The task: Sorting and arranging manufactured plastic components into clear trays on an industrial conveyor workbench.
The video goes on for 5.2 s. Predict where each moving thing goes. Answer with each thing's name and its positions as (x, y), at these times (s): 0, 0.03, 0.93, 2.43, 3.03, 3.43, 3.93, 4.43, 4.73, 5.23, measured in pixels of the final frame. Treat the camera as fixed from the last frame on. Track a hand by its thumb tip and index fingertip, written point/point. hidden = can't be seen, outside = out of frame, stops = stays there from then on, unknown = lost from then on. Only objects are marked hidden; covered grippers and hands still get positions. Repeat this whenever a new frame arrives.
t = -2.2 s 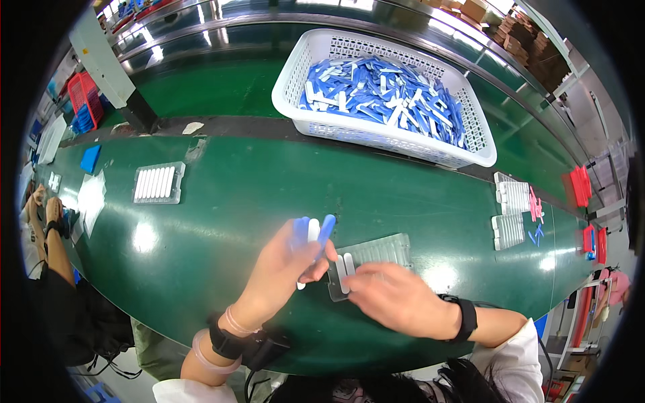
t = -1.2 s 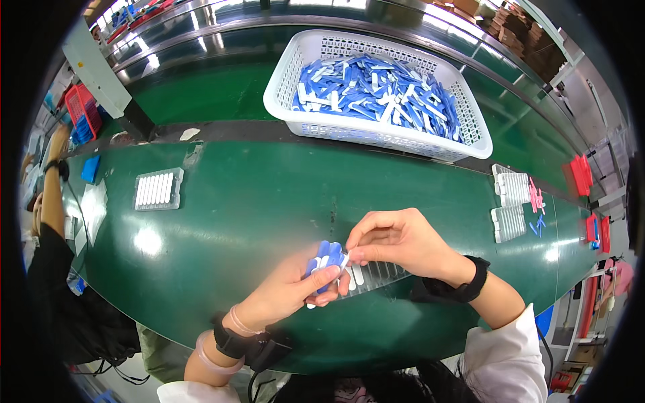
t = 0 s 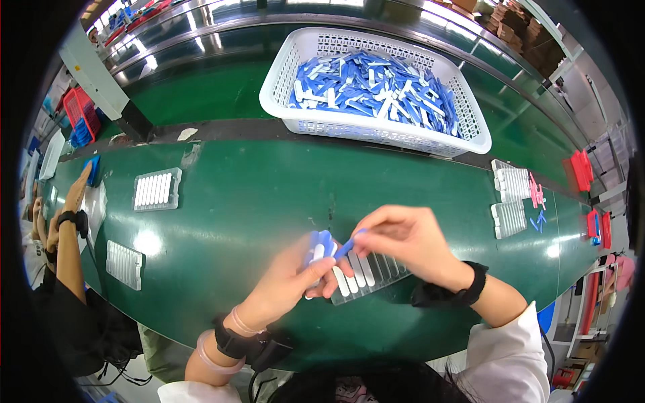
bunch of blue and white plastic sticks: (321, 252) (318, 252) (332, 261) (347, 273) (331, 260) (333, 268) (329, 264) (330, 267) (327, 264) (323, 259)
left hand: (333, 260)/(341, 252) (331, 257)/(338, 250) (340, 266)/(349, 261) (349, 281)/(363, 276) (334, 261)/(348, 246) (344, 270)/(350, 255) (336, 260)/(344, 248) (344, 272)/(348, 261) (339, 265)/(341, 255) (334, 255)/(340, 245)
right hand: (362, 247)/(360, 239) (368, 237)/(367, 230) (358, 253)/(359, 250) (364, 261)/(364, 254) (364, 296)/(356, 281) (355, 261)/(356, 248) (400, 281)/(397, 268) (393, 248)/(392, 244) (412, 291)/(406, 276) (386, 312)/(370, 294)

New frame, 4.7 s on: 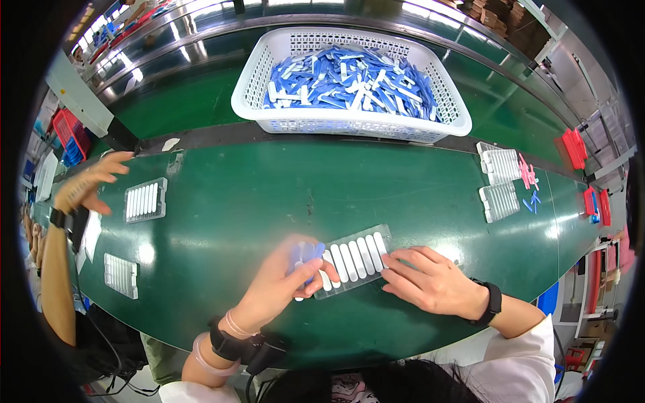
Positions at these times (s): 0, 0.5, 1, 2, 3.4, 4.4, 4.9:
clear slotted plastic tray: (353, 261) (354, 265) (277, 216) (133, 206) stops
clear slotted plastic tray: (121, 275) (121, 275) (121, 275) (338, 203) (369, 221) stops
bunch of blue and white plastic sticks: (306, 260) (301, 255) (347, 315) (330, 272) (312, 257) (318, 262) (309, 269)
left hand: (318, 260)/(320, 250) (312, 251)/(318, 240) (345, 326)/(375, 299) (336, 278)/(344, 275) (320, 259)/(332, 253) (323, 267)/(338, 256) (317, 260)/(339, 245)
right hand: (398, 282)/(390, 268) (374, 305)/(355, 287) (312, 244)/(297, 179) (376, 226)/(354, 166) (366, 241)/(354, 225) (351, 237)/(348, 212) (350, 268)/(345, 255)

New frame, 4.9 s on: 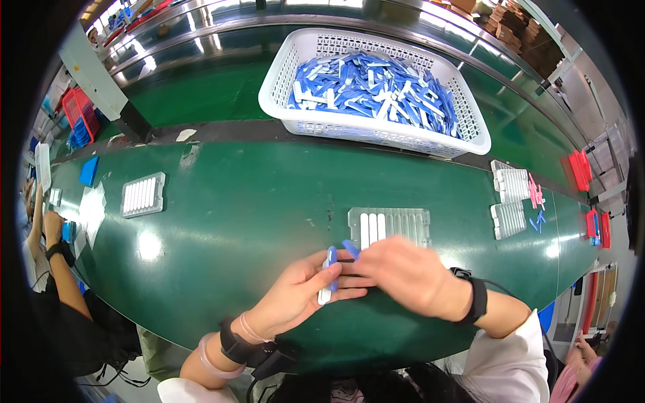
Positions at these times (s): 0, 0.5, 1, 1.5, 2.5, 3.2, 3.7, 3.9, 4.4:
bunch of blue and white plastic sticks: (329, 274) (334, 272) (337, 268) (333, 266) (344, 282) (345, 261) (342, 269) (342, 272) (346, 288)
left hand: (338, 266)/(359, 252) (346, 272)/(357, 264) (344, 272)/(352, 259) (345, 273)/(352, 259) (353, 285)/(368, 263) (342, 271)/(358, 250) (348, 277)/(358, 270) (346, 278)/(352, 261) (351, 289)/(357, 286)
right hand: (371, 276)/(368, 263) (368, 257)/(359, 253) (410, 264)/(398, 246) (407, 234)/(403, 224) (406, 222)/(408, 189) (369, 289)/(368, 279) (389, 253)/(383, 240) (419, 233)/(415, 222) (386, 263)/(381, 260)

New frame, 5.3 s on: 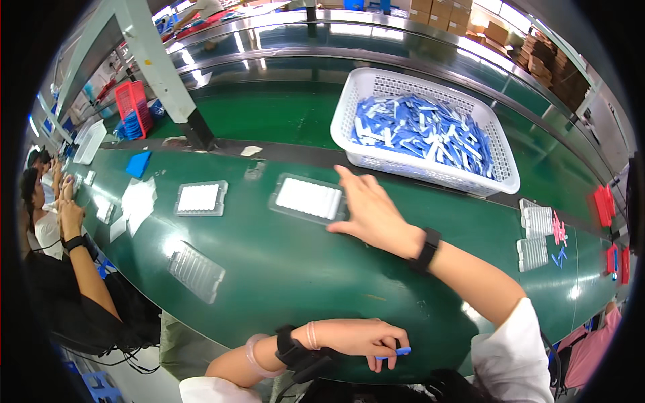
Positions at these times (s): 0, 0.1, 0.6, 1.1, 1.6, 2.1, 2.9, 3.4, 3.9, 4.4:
clear slotted plastic tray: (307, 198) (271, 191) (258, 187) stops
clear slotted plastic tray: (197, 271) (197, 271) (212, 268) (438, 281) (423, 270) stops
bunch of blue and white plastic sticks: (395, 353) (394, 357) (394, 365) (409, 317) hidden hidden hidden hidden hidden hidden
left hand: (395, 351)/(400, 354) (393, 355)/(400, 356) (387, 365)/(391, 369) (402, 322)/(403, 330) (401, 327)/(406, 331) (408, 161)/(404, 163) (403, 158)/(400, 140) (403, 163)/(404, 147) (406, 151)/(406, 135) (395, 109)/(393, 108)
right hand: (335, 227)/(343, 167) (296, 216)/(300, 159) (246, 301)/(225, 246) (439, 307)/(437, 266) (415, 269)/(417, 249) (420, 290)/(428, 237) (387, 280)/(399, 228) unknown

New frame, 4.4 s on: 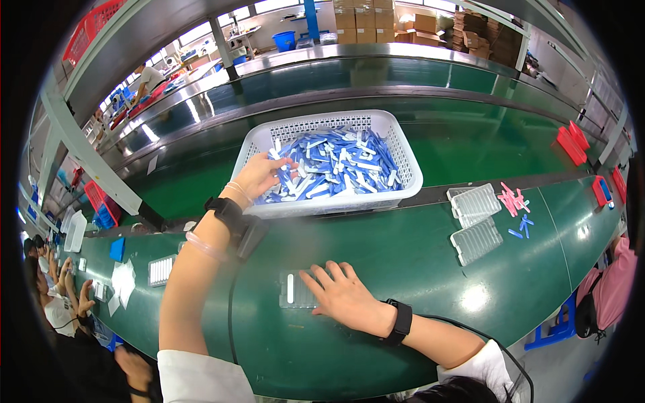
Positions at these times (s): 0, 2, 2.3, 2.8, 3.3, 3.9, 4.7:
bunch of blue and white plastic sticks: (285, 173) (289, 319) (292, 323) (286, 321) (293, 324) stops
left hand: (285, 157)/(286, 155) (289, 314)/(301, 313) (298, 324)/(302, 328) (288, 312)/(299, 314) (296, 325)/(304, 319) (294, 318)/(308, 321) (298, 325)/(317, 324)
right hand: (317, 311)/(306, 272) (327, 329)/(316, 310) (303, 314)/(301, 298) (336, 305)/(325, 291) (306, 323)/(308, 313) (336, 286)/(341, 278) (315, 299)/(314, 297)

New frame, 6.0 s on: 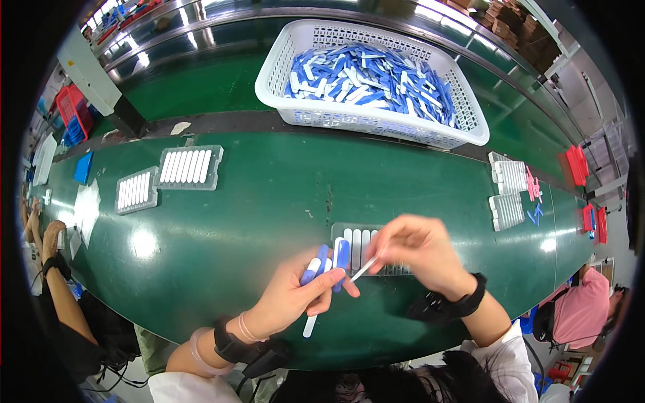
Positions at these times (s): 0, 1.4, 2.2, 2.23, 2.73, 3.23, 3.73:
left hand: (340, 273)/(344, 266) (339, 268)/(342, 267) (335, 274)/(342, 273) (335, 274)/(343, 273) (339, 276)/(345, 280) (345, 281)/(347, 283) (348, 288)/(348, 287)
right hand: (381, 250)/(374, 239) (388, 232)/(392, 217) (390, 259)/(397, 209) (389, 262)/(397, 210) (392, 257)/(395, 199) (368, 269)/(370, 259) (372, 285)/(357, 266)

